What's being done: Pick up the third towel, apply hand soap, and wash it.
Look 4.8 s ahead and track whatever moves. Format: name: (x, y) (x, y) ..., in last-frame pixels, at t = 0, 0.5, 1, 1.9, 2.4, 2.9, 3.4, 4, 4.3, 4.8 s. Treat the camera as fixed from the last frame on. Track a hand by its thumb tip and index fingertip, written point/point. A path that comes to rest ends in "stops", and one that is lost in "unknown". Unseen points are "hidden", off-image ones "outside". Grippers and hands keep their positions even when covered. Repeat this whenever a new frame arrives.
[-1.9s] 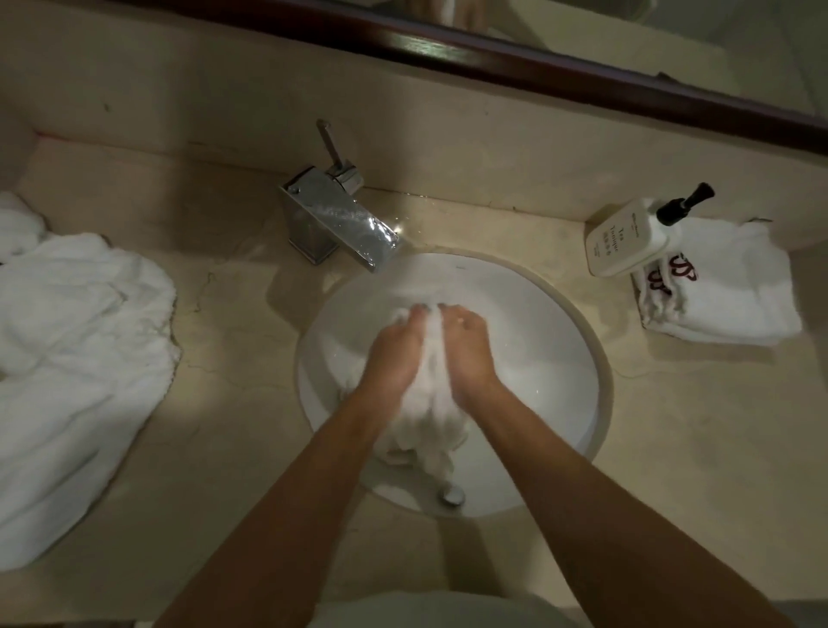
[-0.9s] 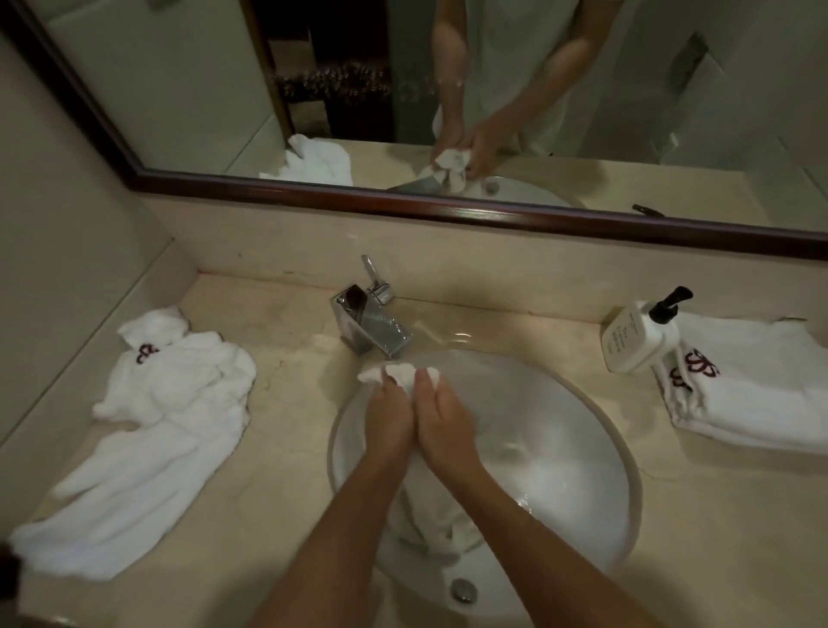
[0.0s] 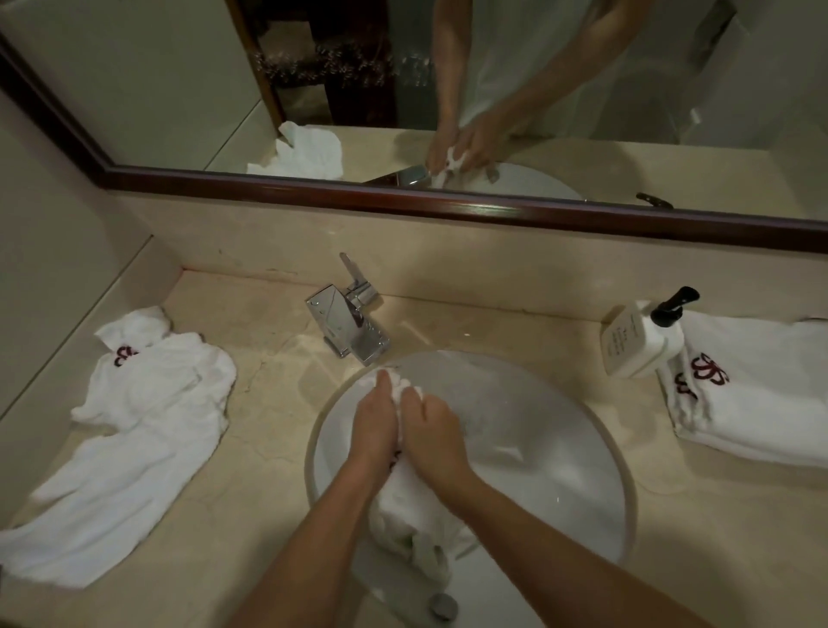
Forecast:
wet white towel with dark flower emblem: (411, 508) (434, 500) (423, 510) (429, 458) (412, 440) (421, 445) (430, 480) (424, 468) (401, 393) (394, 384)
left hand: (384, 370)/(415, 388) (369, 488)/(381, 483) (421, 494)/(402, 504) (393, 453)/(402, 476) (394, 417)/(406, 431) (387, 446)/(388, 431) (368, 448)/(380, 436) (385, 426)/(375, 440) (377, 411)/(380, 404) (360, 409)/(389, 407)
right hand: (410, 383)/(401, 411) (497, 465)/(478, 489) (439, 485)/(447, 511) (468, 466)/(452, 476) (421, 412)/(409, 436) (461, 425)/(445, 436) (488, 485)/(476, 477) (475, 447)/(461, 452) (391, 332)/(407, 342) (338, 250)/(358, 259)

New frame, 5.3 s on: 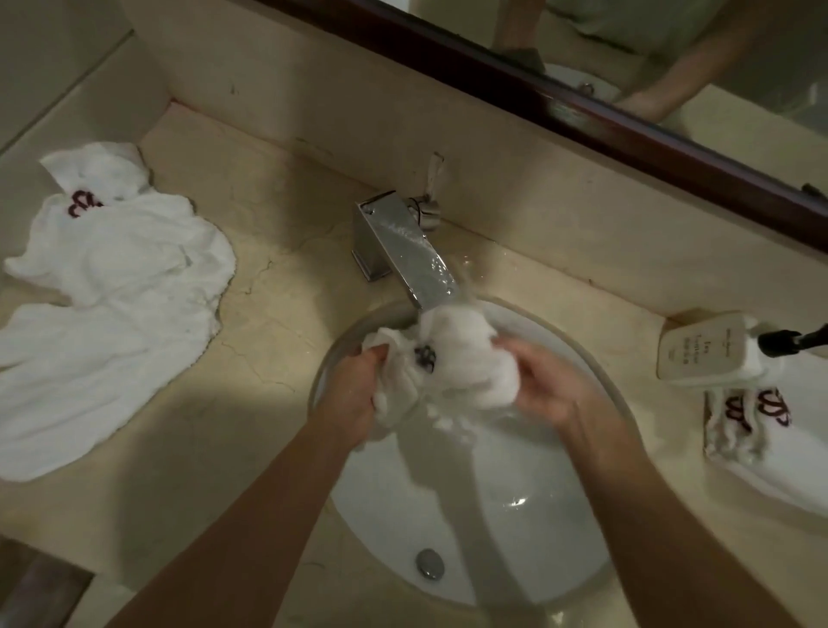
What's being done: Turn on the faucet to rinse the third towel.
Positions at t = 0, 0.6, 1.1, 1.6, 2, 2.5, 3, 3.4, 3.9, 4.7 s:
wet white towel with dark flower emblem: (442, 365) (419, 366) (435, 399) (444, 358) (443, 380) (444, 393) (418, 380) (427, 378) (415, 397) (435, 395)
left hand: (392, 342)/(399, 346) (409, 328)/(421, 328) (434, 328)/(438, 335) (399, 325)/(417, 335) (416, 334)/(416, 346) (429, 320)/(433, 336) (409, 358)/(403, 338) (411, 351)/(414, 349) (409, 332)/(417, 339) (426, 364)/(430, 385)
right hand: (486, 344)/(464, 347) (420, 326)/(419, 317) (454, 316)/(440, 326) (397, 325)/(395, 352) (486, 360)/(448, 366) (479, 407)/(452, 400) (430, 313)/(435, 308) (441, 333)/(424, 350) (420, 324)/(411, 348) (467, 340)/(457, 345)

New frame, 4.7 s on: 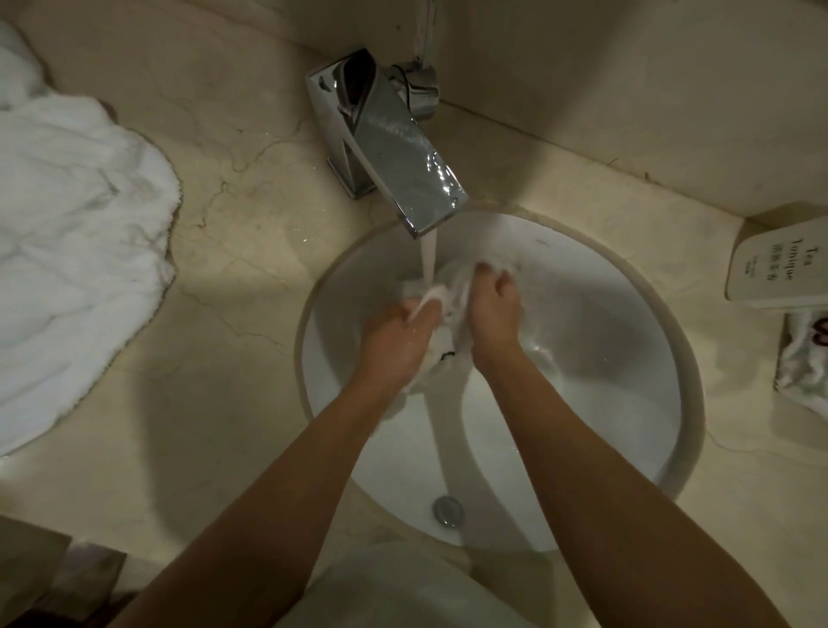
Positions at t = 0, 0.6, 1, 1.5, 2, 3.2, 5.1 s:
wet white towel with dark flower emblem: (446, 334) (437, 322) (420, 339) (429, 346) (417, 334) (426, 322) (422, 328)
left hand: (433, 299)/(439, 324) (403, 261)/(415, 281) (409, 252)/(426, 258) (420, 269)/(431, 284) (404, 269)/(412, 274) (398, 250)/(412, 262) (389, 277)/(401, 273)
right hand: (483, 265)/(470, 272) (448, 294)/(429, 299) (428, 256)/(421, 272) (450, 240)/(437, 262) (415, 275)/(401, 297) (424, 297)/(416, 294) (436, 286)/(439, 279)

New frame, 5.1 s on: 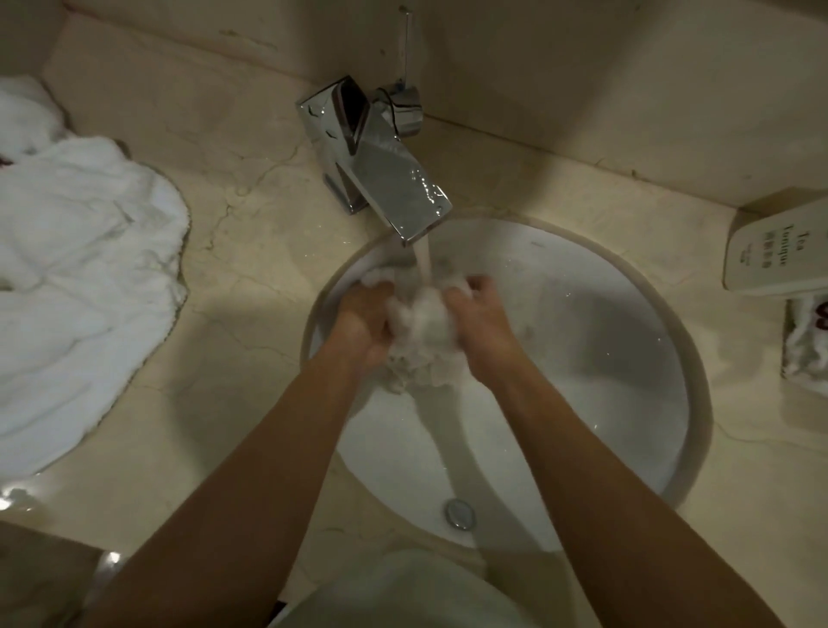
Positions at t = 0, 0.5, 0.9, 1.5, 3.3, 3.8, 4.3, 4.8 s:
wet white towel with dark flower emblem: (423, 334) (427, 344) (449, 337) (448, 348) (435, 348) (439, 361) (434, 356) (429, 347)
left hand: (389, 286)/(400, 282) (407, 256)/(409, 265) (397, 277)/(414, 290) (428, 272)/(441, 288) unknown
right hand: (434, 292)/(437, 286) (432, 313)/(423, 315) (481, 286)/(453, 296) (459, 255)/(441, 263) (428, 275)/(419, 298) (430, 258)/(429, 265) (413, 260)/(401, 284) (462, 325)/(450, 321)

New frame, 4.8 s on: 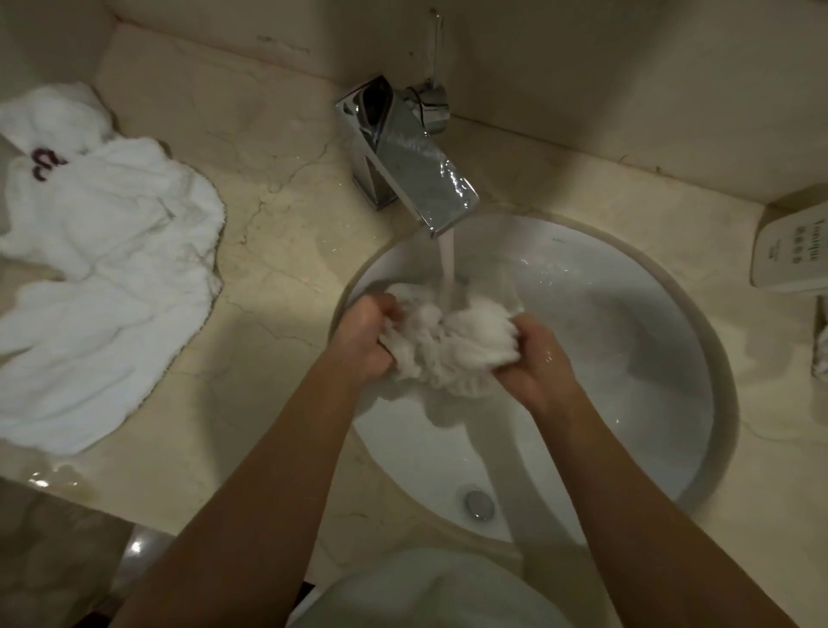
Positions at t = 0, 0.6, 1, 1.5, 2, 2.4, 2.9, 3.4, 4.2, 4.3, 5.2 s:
wet white towel with dark flower emblem: (450, 341) (461, 363) (445, 347) (456, 347) (438, 305) (446, 336) (473, 286) (465, 316) (426, 292) (445, 324) (502, 393)
left hand: (398, 309)/(424, 302) (460, 269)/(466, 292) (420, 279)/(423, 291) (417, 315)/(430, 325) (427, 308)/(410, 301) (432, 273)/(422, 287) (453, 298)/(441, 289) (442, 263)/(444, 268) (431, 283)/(415, 270) (447, 272)/(419, 272) (429, 366)/(439, 351)
right hand: (484, 318)/(470, 315) (463, 263)/(443, 272) (442, 263)/(425, 281) (497, 308)/(477, 317) (432, 313)/(444, 307) (452, 271)/(453, 285) (469, 303)/(487, 295) (489, 273)/(479, 282) (433, 262)/(448, 260) (440, 261)/(450, 266) (575, 373)/(564, 361)

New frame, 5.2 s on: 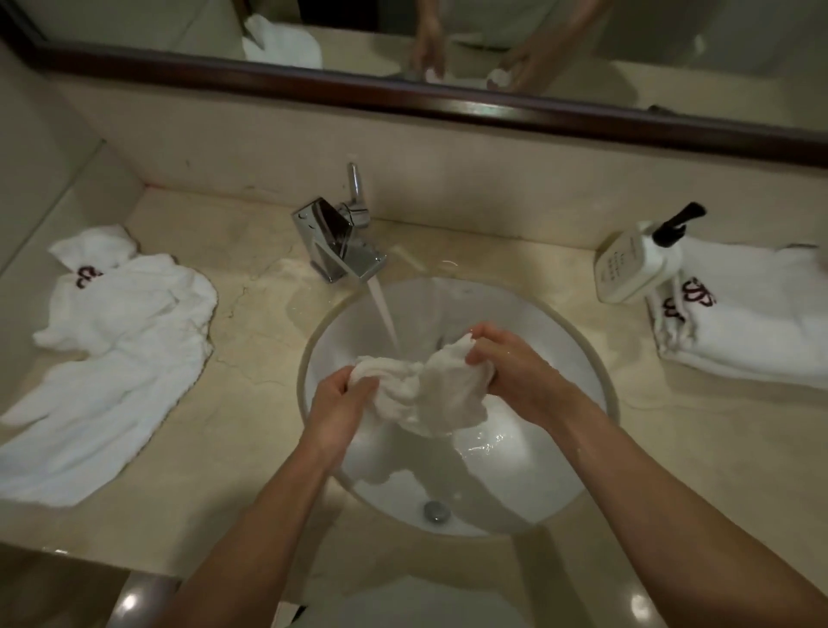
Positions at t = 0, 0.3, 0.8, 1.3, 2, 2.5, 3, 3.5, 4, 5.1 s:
wet white towel with dark flower emblem: (427, 388) (424, 387) (431, 397) (421, 365) (408, 341) (405, 363) (397, 354) (414, 358) (381, 364) (387, 379)
left hand: (374, 382)/(382, 372) (387, 379)/(408, 386) (396, 381)/(379, 371) (419, 360)/(416, 322) (392, 322)/(396, 323) (384, 333)/(386, 313) (384, 367)/(392, 370) (385, 304)/(392, 315) (360, 325)/(367, 329) (367, 324)/(384, 320)
right hand: (466, 357)/(459, 351) (473, 343)/(461, 335) (512, 376)/(500, 372) (434, 301)/(408, 279) (451, 270)/(448, 267) (443, 360)/(434, 353) (404, 333)/(402, 321) (444, 325)/(430, 343) (388, 319)/(382, 328) (359, 317)/(367, 320)

